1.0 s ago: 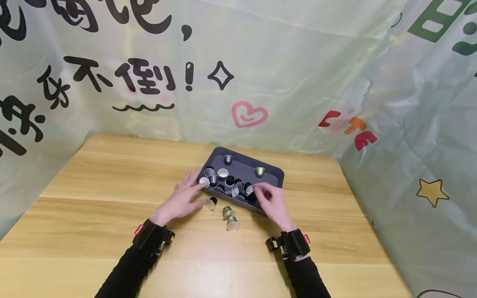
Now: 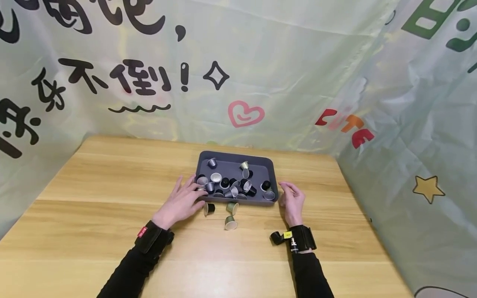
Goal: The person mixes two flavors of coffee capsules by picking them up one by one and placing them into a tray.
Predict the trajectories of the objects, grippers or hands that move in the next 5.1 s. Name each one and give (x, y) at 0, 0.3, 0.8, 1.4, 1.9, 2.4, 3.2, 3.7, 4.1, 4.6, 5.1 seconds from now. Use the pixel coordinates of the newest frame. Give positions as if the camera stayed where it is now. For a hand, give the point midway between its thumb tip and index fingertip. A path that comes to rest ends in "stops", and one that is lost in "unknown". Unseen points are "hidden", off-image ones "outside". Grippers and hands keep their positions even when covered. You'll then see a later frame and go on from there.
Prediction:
black coffee capsule: (209, 209) (209, 209) (209, 209) (210, 206) (217, 202) hidden hidden hidden hidden hidden hidden
green coffee capsule: hidden hidden (199, 197) (201, 197) (203, 197) (202, 182) (199, 193) stops
left hand: (208, 199) (206, 200) (206, 201) (213, 211) (217, 208) (213, 174) (193, 178) stops
right hand: (285, 184) (285, 184) (284, 184) (283, 183) (283, 183) (282, 183) (286, 180) (247, 199) (236, 216) stops

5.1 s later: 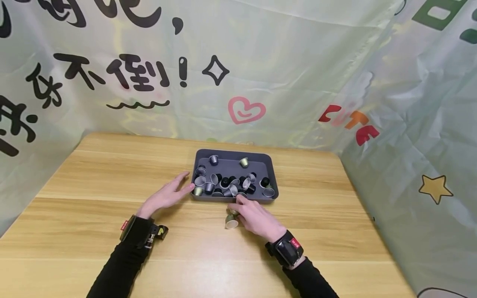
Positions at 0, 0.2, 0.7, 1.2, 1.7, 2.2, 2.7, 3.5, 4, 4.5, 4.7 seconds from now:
green coffee capsule: (233, 212) (235, 214) (235, 217) (243, 198) (249, 177) (249, 178) (242, 184) stops
right hand: (236, 214) (236, 218) (234, 221) (241, 201) (246, 181) (247, 181) (247, 181) (269, 180) (276, 178) stops

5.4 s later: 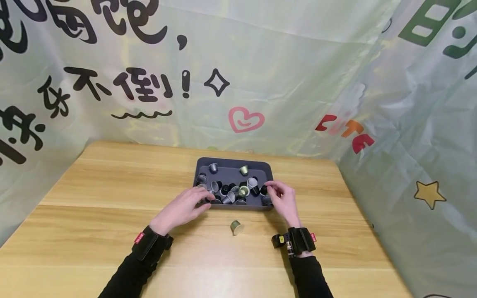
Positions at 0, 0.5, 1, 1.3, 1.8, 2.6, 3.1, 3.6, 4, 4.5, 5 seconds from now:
left hand: (216, 204) (217, 205) (221, 211) (222, 211) (222, 211) (222, 211) (221, 211) (221, 211) (221, 211) (215, 203) (203, 192)

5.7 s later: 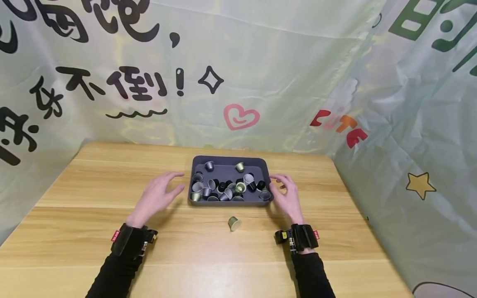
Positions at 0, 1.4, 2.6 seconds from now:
left hand: (186, 180) (176, 179) unknown
right hand: (275, 182) (246, 213) unknown

